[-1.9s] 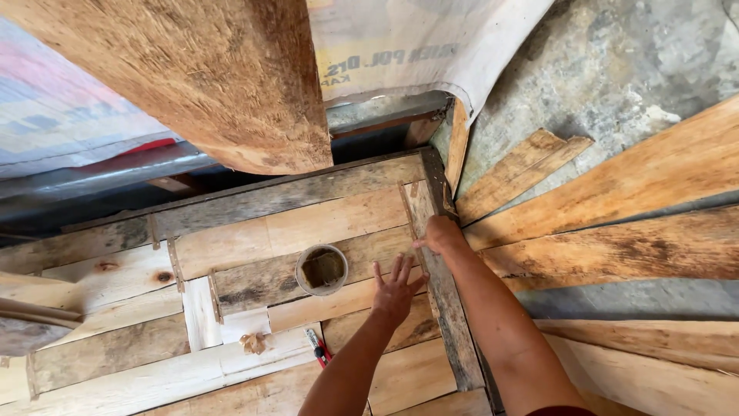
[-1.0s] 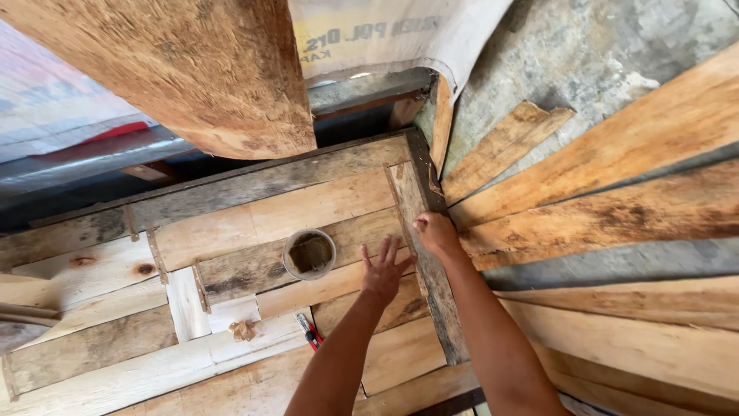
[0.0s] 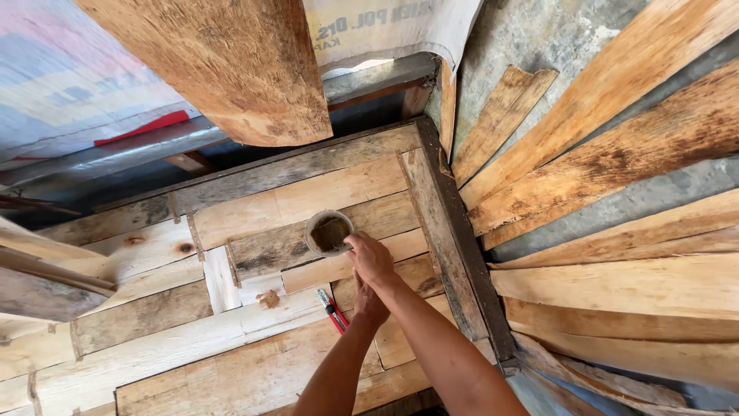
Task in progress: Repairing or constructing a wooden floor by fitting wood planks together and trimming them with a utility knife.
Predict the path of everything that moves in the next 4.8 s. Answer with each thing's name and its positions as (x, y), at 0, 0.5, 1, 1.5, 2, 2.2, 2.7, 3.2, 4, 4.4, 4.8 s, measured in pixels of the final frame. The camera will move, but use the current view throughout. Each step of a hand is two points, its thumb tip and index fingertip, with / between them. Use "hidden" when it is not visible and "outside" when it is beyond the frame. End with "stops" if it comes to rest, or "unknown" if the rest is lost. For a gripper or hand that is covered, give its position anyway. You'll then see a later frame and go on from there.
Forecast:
small clear plastic cup with brown contents: (330, 232) (357, 234) stops
left hand: (402, 289)/(395, 259) (404, 295)/(395, 261) (403, 295)/(395, 264) (406, 290)/(400, 260) (430, 275)/(426, 254) (434, 264)/(430, 252) (428, 256)/(423, 245) (433, 256)/(425, 247) (400, 255)/(405, 243) (429, 260)/(424, 248) (434, 257)/(429, 247)
right hand: (345, 251)/(347, 238) (356, 262)/(366, 236) (347, 253)/(365, 236) (421, 266)/(419, 250) (453, 285)/(448, 267) (449, 280)/(444, 261) (443, 272)/(435, 248) (443, 285)/(439, 259) (382, 251)/(380, 239) (369, 251)/(373, 238) (451, 272)/(443, 248)

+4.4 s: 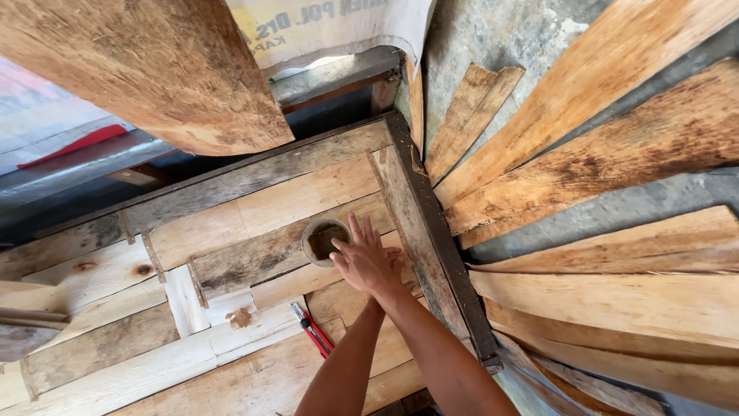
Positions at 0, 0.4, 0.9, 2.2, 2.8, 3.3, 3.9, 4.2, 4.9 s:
left hand: (403, 259)/(397, 246) (405, 258)/(400, 247) (405, 262)/(395, 237) (401, 256)/(402, 248) (394, 252)/(391, 242) (384, 247)/(392, 245) (395, 253)/(390, 250) (396, 248)/(389, 248) (394, 247)/(389, 246)
right hand: (335, 259)/(340, 244) (422, 274)/(412, 249) (420, 272)/(406, 246) (411, 260)/(405, 239) (415, 287)/(407, 260) (328, 260)/(331, 243) (408, 263)/(401, 244) (412, 282)/(404, 252) (412, 286)/(409, 258)

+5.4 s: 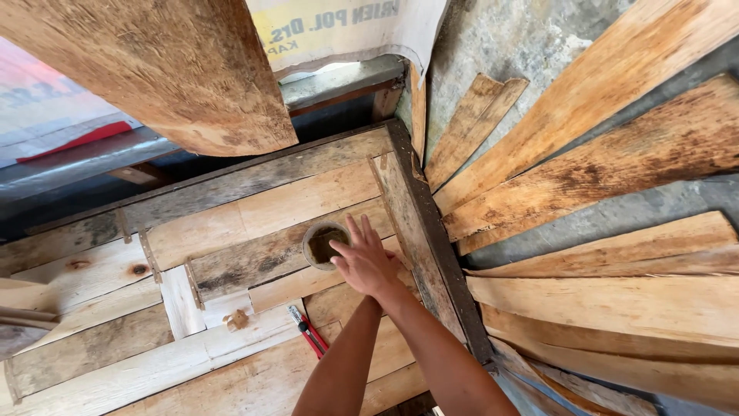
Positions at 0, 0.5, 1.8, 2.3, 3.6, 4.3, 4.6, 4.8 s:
left hand: (382, 263)/(374, 251) (399, 261)/(392, 254) (390, 251)/(394, 248) (402, 251)/(400, 251) (416, 279)/(410, 271) (409, 302)/(404, 270) (388, 311)/(393, 289) (355, 313)/(357, 300)
right hand: (335, 260)/(335, 244) (412, 260)/(401, 240) (410, 264)/(402, 245) (425, 289)/(422, 265) (424, 297)/(436, 277) (425, 298)/(435, 275) (420, 302)/(430, 284) (370, 325)/(374, 309)

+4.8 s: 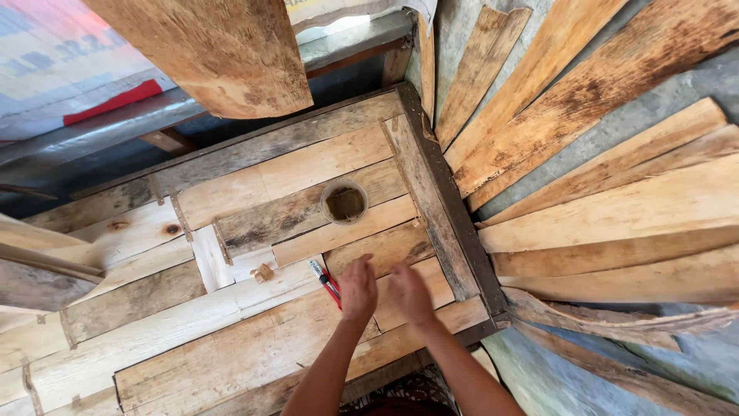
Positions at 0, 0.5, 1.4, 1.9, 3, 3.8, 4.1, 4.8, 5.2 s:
red utility knife: (328, 284) (331, 291) (371, 279) (377, 280) (388, 284) (393, 287) stops
left hand: (373, 267)/(375, 257) (317, 294)/(315, 288) (335, 302)/(329, 278) (337, 301)/(330, 279) (355, 290)/(355, 264) (357, 266)/(356, 254) stops
right hand: (388, 278)/(391, 265) (334, 304)/(336, 283) (373, 301)/(374, 272) (381, 300)/(381, 271) (388, 299)/(391, 273) (411, 265)/(413, 248) (417, 260)/(428, 236) (434, 242)/(438, 230) (429, 233)/(440, 227)

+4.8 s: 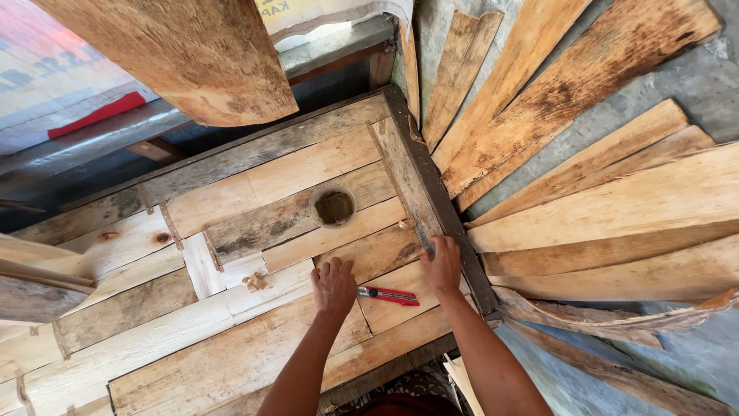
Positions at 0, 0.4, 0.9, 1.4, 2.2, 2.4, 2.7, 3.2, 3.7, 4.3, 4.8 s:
left hand: (352, 277)/(350, 264) (354, 275)/(351, 262) (364, 269)/(354, 260) (386, 255)/(388, 241) (391, 249)/(408, 214) (393, 251)/(410, 221) (390, 247)/(412, 228) (390, 246)/(414, 237) (391, 257)/(415, 251) (395, 253)/(414, 231) (397, 258)/(418, 242)

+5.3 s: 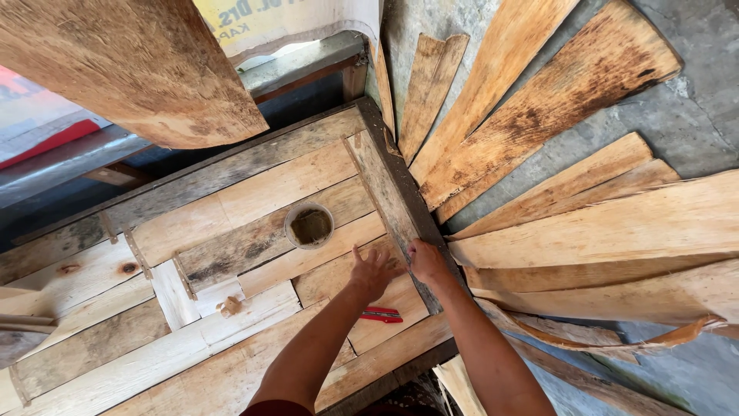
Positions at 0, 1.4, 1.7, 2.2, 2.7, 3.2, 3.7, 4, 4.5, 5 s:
right hand: (412, 253)/(411, 251) (398, 250)/(411, 243) (401, 246)/(411, 235) (392, 238)/(412, 229) (391, 233)/(411, 226) (393, 232)/(403, 219) (389, 237)/(402, 218) (380, 226)/(402, 213) (377, 218)/(403, 220) (401, 226)/(408, 227)

